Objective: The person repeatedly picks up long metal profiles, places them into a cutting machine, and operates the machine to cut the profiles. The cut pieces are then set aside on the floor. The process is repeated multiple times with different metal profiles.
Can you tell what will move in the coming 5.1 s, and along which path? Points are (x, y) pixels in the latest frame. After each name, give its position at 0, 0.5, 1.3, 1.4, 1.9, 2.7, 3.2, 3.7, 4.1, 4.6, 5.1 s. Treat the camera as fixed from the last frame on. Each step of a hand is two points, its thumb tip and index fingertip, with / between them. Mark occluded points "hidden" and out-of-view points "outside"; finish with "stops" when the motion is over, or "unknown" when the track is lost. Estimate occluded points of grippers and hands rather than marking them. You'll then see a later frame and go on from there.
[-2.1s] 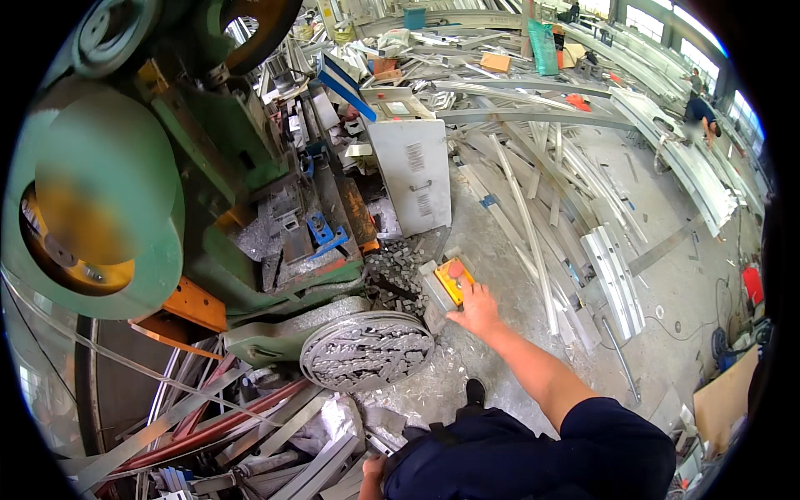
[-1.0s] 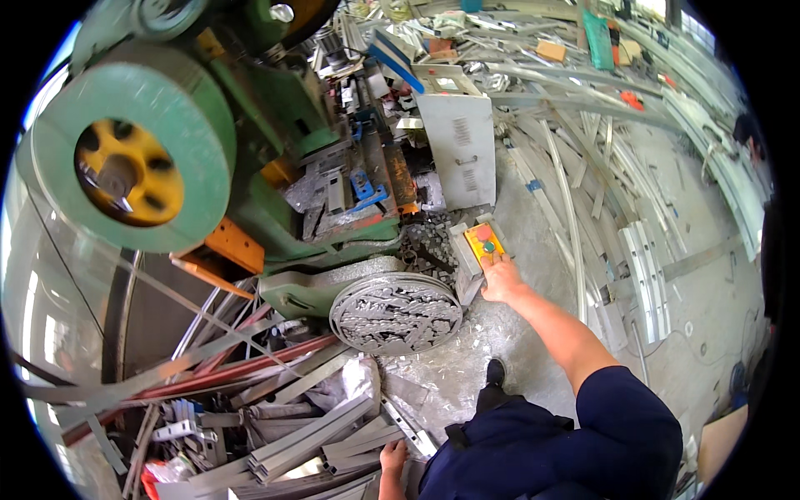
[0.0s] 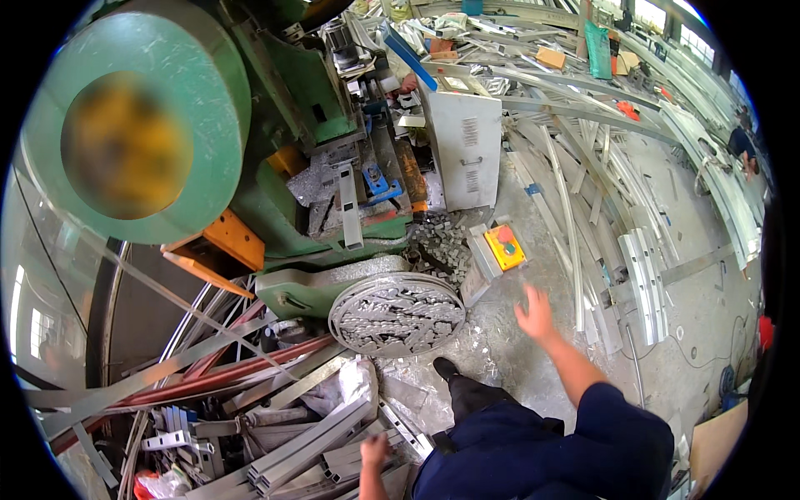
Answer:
silver rectangular metal profile: (350, 206) (345, 197) (373, 362) (397, 352) (634, 283) (635, 267) (632, 292) (630, 291) stops
silver rectangular metal profile: (422, 447) (422, 447) (422, 447) (422, 447) (422, 447) (422, 447) (422, 447) (441, 458) (445, 460) (422, 452) (379, 323)
left hand: (385, 432)/(386, 438) (360, 246)/(342, 247) (434, 443)/(403, 433) (455, 442)/(428, 432) (509, 434)/(494, 424) (562, 408)/(554, 413) (495, 462)/(490, 466) (435, 449)/(425, 443) (436, 454)/(428, 452) (424, 498)/(409, 496) (425, 432)/(405, 421)
right hand: (515, 309)/(522, 288) (349, 218)/(352, 230) (389, 429)/(391, 432) (412, 428)/(412, 429) (620, 318)/(630, 312) (634, 310)/(637, 289) (635, 317)/(630, 296) (576, 395)/(574, 384) (571, 396)/(570, 386) (483, 449)/(484, 440) (384, 348)/(382, 354)

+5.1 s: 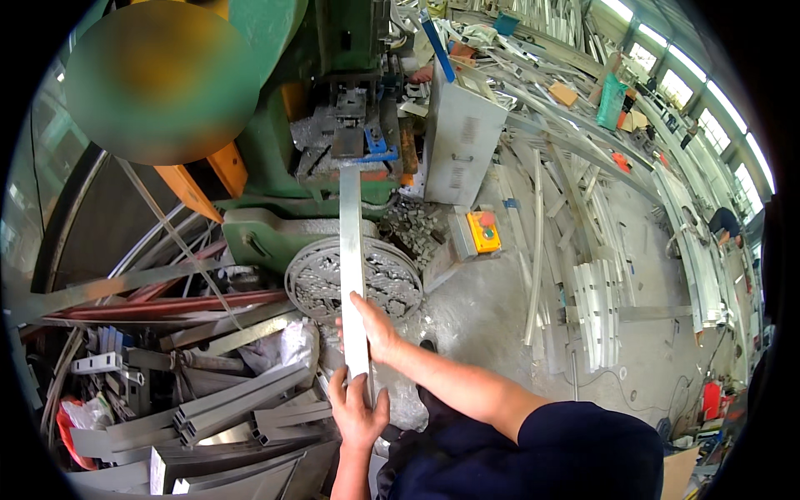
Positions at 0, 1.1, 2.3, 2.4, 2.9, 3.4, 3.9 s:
silver rectangular metal profile: (352, 269) (350, 153) (348, 137) stops
left hand: (379, 394)/(361, 376) (349, 213)/(346, 211) (344, 268)/(332, 262) (333, 372)/(324, 371) (328, 379)/(328, 386) (332, 388)/(328, 392) (335, 393)/(331, 395)
right hand: (352, 295)/(346, 304) (463, 246)/(466, 232) (480, 259)/(495, 241) (474, 257)/(489, 239) (479, 255)/(492, 239) stops

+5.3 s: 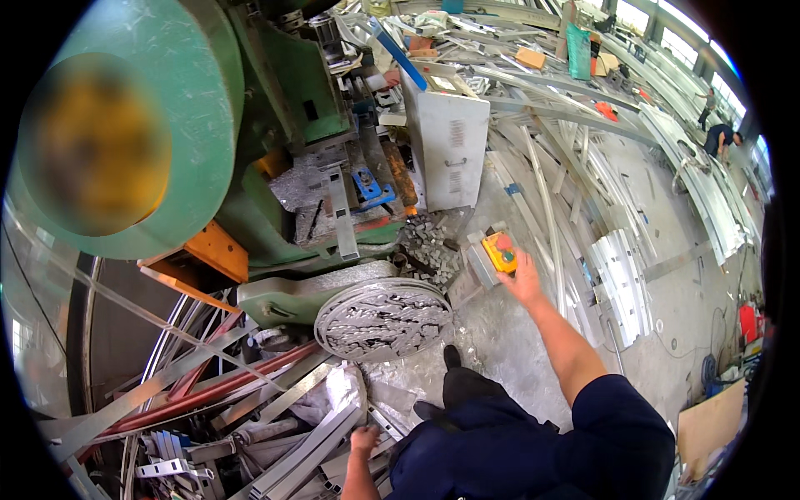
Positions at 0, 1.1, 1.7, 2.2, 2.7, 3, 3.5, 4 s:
left hand: (375, 425)/(377, 430) (366, 279)/(356, 279) (366, 293)/(356, 296) (368, 301)/(363, 294) (372, 293)/(364, 289) (365, 295)/(356, 289) (363, 290)/(358, 290) (359, 295)/(346, 289)
right hand: (501, 276)/(515, 252) (335, 244)/(337, 254) (337, 256)/(339, 269) (328, 266)/(331, 273) (334, 260)/(337, 265) (331, 250)/(333, 255) (336, 243)/(338, 252) (343, 250)/(344, 258)

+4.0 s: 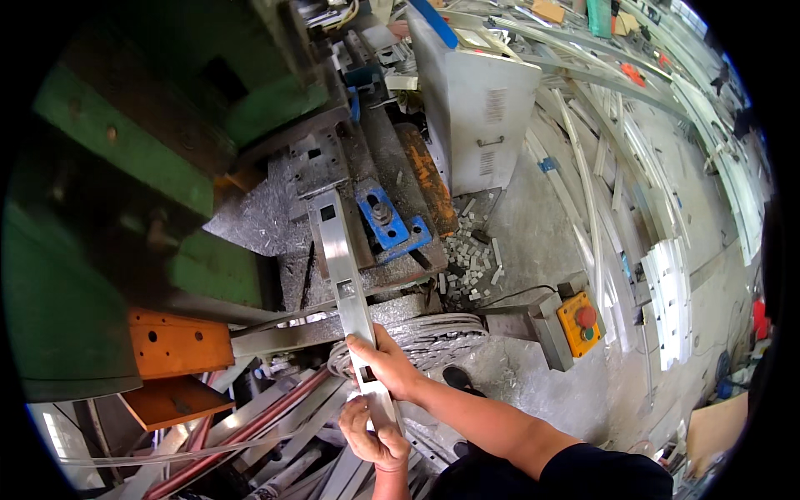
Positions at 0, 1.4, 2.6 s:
silver rectangular metal profile: (350, 300) (395, 460) (726, 368)
left hand: (388, 424)/(367, 406) outside (749, 356)/(751, 348)
right hand: (352, 338)/(355, 334) outside (692, 372)/(704, 360)

